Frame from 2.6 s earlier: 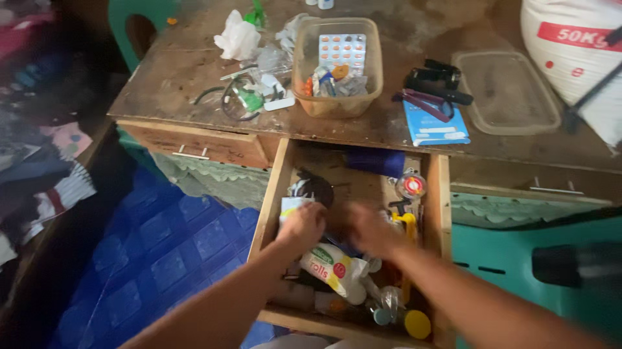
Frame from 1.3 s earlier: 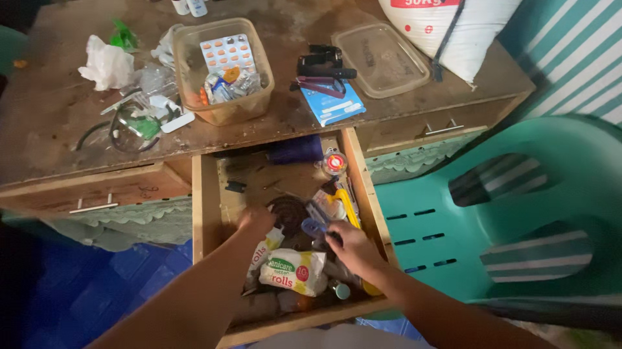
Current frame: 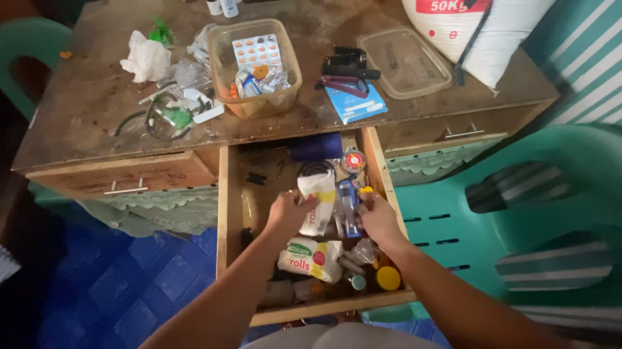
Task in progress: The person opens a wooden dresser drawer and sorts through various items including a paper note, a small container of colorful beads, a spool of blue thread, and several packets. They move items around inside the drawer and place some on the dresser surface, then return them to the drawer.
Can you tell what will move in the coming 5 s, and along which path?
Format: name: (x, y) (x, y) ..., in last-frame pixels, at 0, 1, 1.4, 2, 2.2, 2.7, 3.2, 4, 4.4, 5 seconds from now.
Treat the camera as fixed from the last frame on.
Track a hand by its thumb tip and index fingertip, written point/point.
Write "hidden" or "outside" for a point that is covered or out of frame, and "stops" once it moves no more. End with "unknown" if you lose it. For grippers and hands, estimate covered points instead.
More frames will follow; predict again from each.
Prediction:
white and yellow cotton rolls packet: (317, 202) (359, 178) (359, 178) (359, 178) (359, 178) (359, 178) (359, 178) (359, 178) (359, 178) (359, 192)
white cotton rolls packet with green logo: (311, 259) (328, 213) (371, 195) (375, 210) (374, 209) (373, 192) (371, 164) (324, 162) stops
blue stapler: (349, 207) (336, 207) (331, 207) (326, 188) (305, 197) (337, 185) (341, 190) stops
crumpled clear plastic bag: (363, 252) (363, 252) (363, 252) (363, 252) (363, 252) (363, 252) (363, 252) (363, 252) (355, 251) (343, 218)
flat black rectangular case: hidden (294, 269) (294, 269) (294, 269) (294, 269) (294, 269) (294, 269) (294, 269) (294, 269) (295, 251)
left hand: (317, 202)/(302, 209) (319, 204)/(325, 204) (314, 203)/(295, 208) (331, 198)/(306, 189) (304, 195)/(299, 200) (333, 194)/(327, 192) (297, 253)/(294, 248) (348, 217)/(353, 206) (308, 234)/(306, 232) (297, 264)/(290, 246)
right hand: (357, 203)/(358, 200) (330, 210)/(337, 187) (378, 196)/(390, 187) (379, 207)/(384, 196) (379, 206)/(384, 197) (387, 188)/(386, 186) (372, 167)/(380, 165) (369, 199)/(369, 193) (357, 253)/(351, 242) (364, 190)/(367, 177)

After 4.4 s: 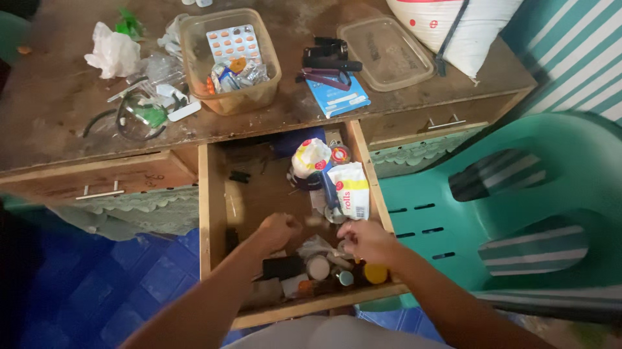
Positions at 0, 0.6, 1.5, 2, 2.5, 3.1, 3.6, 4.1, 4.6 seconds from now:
small clear jar with yellow lid: (375, 272) (375, 272) (369, 273) (365, 273) (360, 273) (333, 228) (339, 250) stops
round jar with off-white lid: (318, 268) (318, 268) (318, 268) (318, 268) (318, 268) (318, 268) (318, 268) (315, 265) (319, 250)
small round container with printed white lid: hidden (346, 250) (346, 250) (346, 250) (343, 235) (307, 240) (351, 240) (363, 269) (363, 269)
crumpled clear plastic bag: (346, 247) (332, 216) (327, 245) hidden hidden (292, 246) stops
flat black rectangular case: (282, 267) (285, 249) (274, 252) (266, 255) stops
left hand: (298, 231)/(296, 229) (288, 261)/(280, 243) (315, 239)/(314, 237) (335, 258)/(335, 243) (344, 242)/(336, 230) (300, 236)/(306, 237) (327, 243)/(330, 246) (308, 271)/(306, 251) (320, 269)/(319, 243)
right hand: (348, 248)/(341, 238) (354, 185)/(356, 172) (370, 268)/(366, 259) (369, 273)/(370, 271) (363, 273)/(362, 261) (341, 225)/(341, 220) (348, 240)/(342, 228) (362, 253)/(360, 254) (343, 234)/(336, 227)

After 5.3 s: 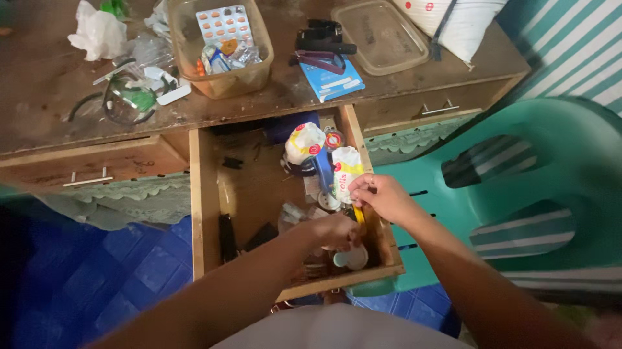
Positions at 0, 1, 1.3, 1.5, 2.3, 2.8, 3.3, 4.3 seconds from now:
round jar with off-white lid: (356, 257) (330, 251) stops
small round container with printed white lid: hidden hidden hidden (355, 244) (372, 209) hidden hidden hidden
left hand: (350, 246)/(357, 242) (324, 235)/(318, 233) (326, 234)/(320, 229) (334, 237)/(330, 236) (335, 220)/(342, 212) (320, 232)/(322, 226) (303, 264)/(304, 243) (326, 274)/(327, 267)
right hand: (356, 193)/(353, 193) (354, 248)/(355, 250) (352, 246)/(351, 243) (355, 235)/(352, 227) (378, 213)/(373, 200) (357, 243)/(353, 243) (339, 235)/(337, 234) (337, 226)/(341, 220)

